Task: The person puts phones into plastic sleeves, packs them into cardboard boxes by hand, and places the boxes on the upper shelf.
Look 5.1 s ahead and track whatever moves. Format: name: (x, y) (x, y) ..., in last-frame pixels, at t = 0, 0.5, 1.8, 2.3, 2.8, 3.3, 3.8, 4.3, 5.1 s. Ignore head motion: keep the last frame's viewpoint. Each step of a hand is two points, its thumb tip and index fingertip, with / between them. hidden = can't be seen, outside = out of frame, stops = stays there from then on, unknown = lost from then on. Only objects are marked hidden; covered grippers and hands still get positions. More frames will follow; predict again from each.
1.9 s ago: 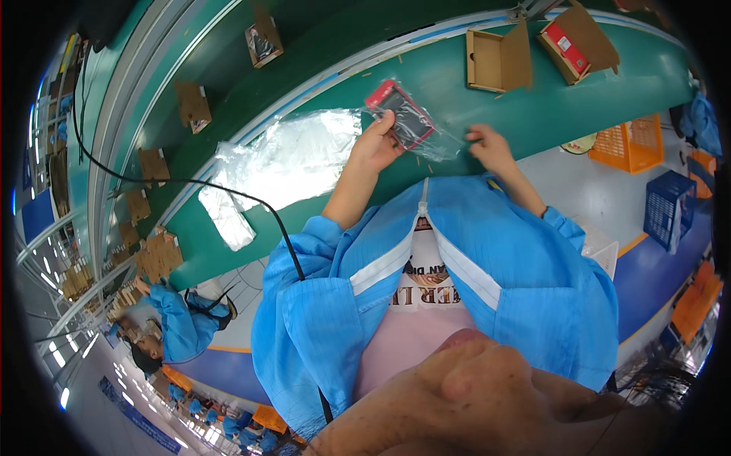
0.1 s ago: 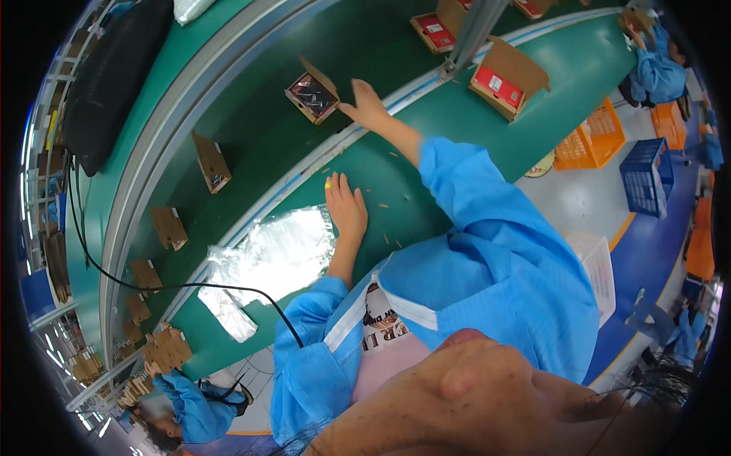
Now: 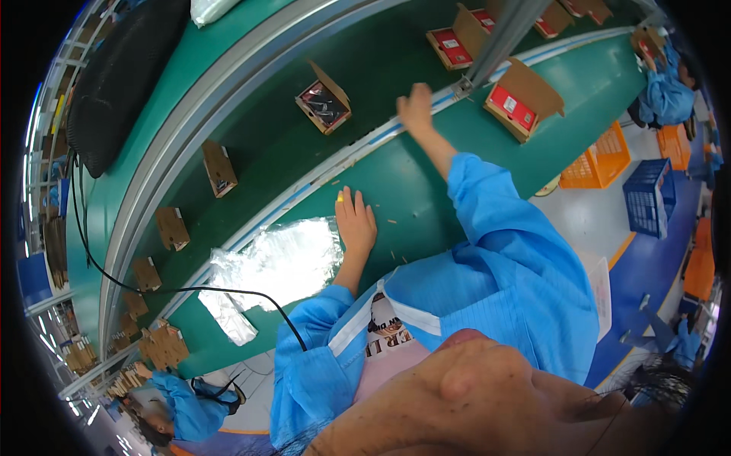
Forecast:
cardboard box: (457, 42) (439, 42) (446, 147) stops
red phone: hidden hidden (389, 198) (395, 191) (379, 230) (373, 218) (367, 204) (372, 200) (363, 219)
clear plastic sleeve: hidden hidden (341, 227) (340, 218) (335, 213) (335, 213) (353, 217) (368, 207) (360, 222)
left hand: (369, 207)/(358, 193) (369, 209)/(359, 194) (384, 241)/(375, 226) (357, 229)/(355, 228) (350, 225)/(349, 220) (353, 228)/(352, 222) (398, 247)/(399, 239) (348, 214)/(342, 209) (288, 233)/(271, 227)
right hand: (399, 99)/(415, 83) (453, 48)/(469, 55) (409, 199)/(417, 184) (402, 180)/(407, 180) (393, 239)/(402, 229) (397, 217)/(397, 228) (381, 218)/(377, 220) (391, 212)/(374, 212) (381, 231)/(370, 225)

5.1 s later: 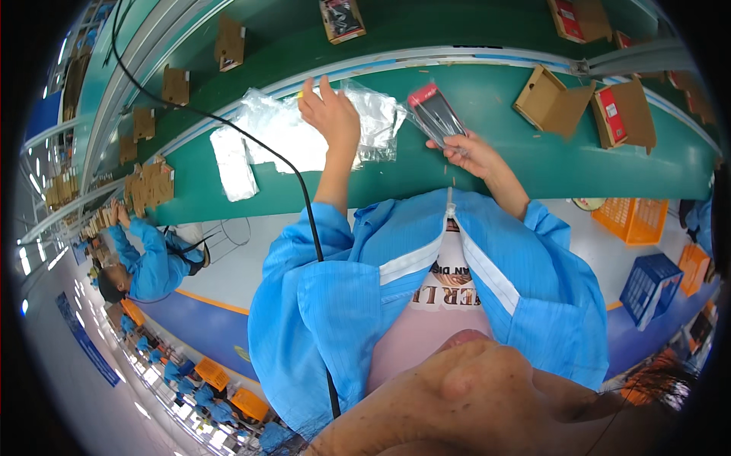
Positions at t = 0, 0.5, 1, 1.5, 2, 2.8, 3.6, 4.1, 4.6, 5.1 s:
cardboard box: (549, 101) (549, 101) (495, 73) (479, 68) (391, 25) stops
red phone: (437, 116) (461, 86) (513, 90) (479, 70) (373, 14) stops
clear plastic sleeve: (435, 117) (477, 92) (523, 85) (481, 66) (373, 14) stops
cardboard box: (577, 21) (577, 21) (577, 21) (577, 21) (577, 21) (503, 101) (567, 109) stops
red phone: hidden hidden hidden hidden hidden hidden (491, 108) (487, 134) (456, 155) (470, 137)
clear plastic sleeve: hidden hidden hidden hidden hidden hidden (418, 115) (421, 117) (421, 123) (458, 100)
left hand: (348, 95)/(333, 80) (435, 85)/(440, 89) (481, 102)/(480, 88) (459, 96)/(463, 76) (430, 121)/(429, 103) (391, 122)/(384, 117) (439, 143)/(439, 140) (441, 146)/(443, 138) (428, 132)/(429, 129) (448, 143)/(446, 140)
right hand: (448, 138)/(437, 128) (519, 150)/(528, 147) (506, 106)/(508, 97) (489, 100)/(492, 91) (515, 25)/(534, 34) (546, 128)/(535, 108) (485, 105)/(502, 76) (507, 140)/(502, 140) (471, 171)/(480, 165) (484, 152)/(472, 157)

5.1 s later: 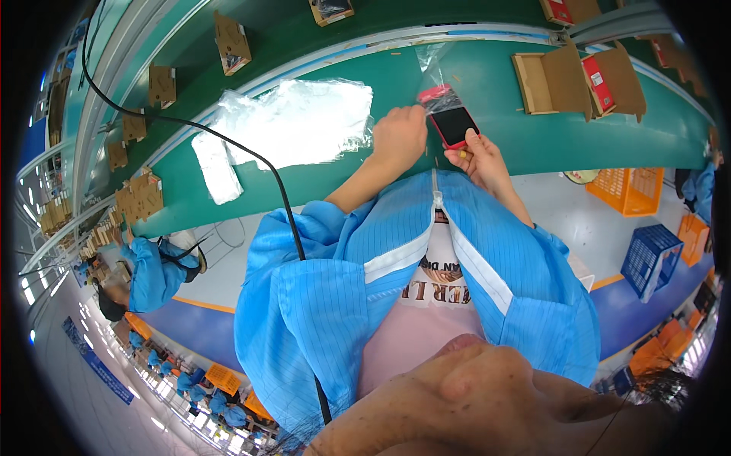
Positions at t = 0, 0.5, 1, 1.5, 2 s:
cardboard box: (548, 82) (548, 82) (548, 82) (548, 82) (474, 73)
red phone: (450, 117) (452, 110) (440, 113) (452, 132) (444, 71)
clear plastic sleeve: (433, 80) (446, 106) (439, 115) (450, 129) (442, 69)
left hand: (427, 125)/(424, 122) (480, 156)/(476, 151) (425, 102)/(443, 107) (443, 116)/(457, 124) (442, 76)/(425, 58)
right hand: (465, 131)/(454, 138) (457, 117)/(441, 117) (446, 151)/(439, 119) (491, 126)/(500, 126) (480, 97)/(487, 107)

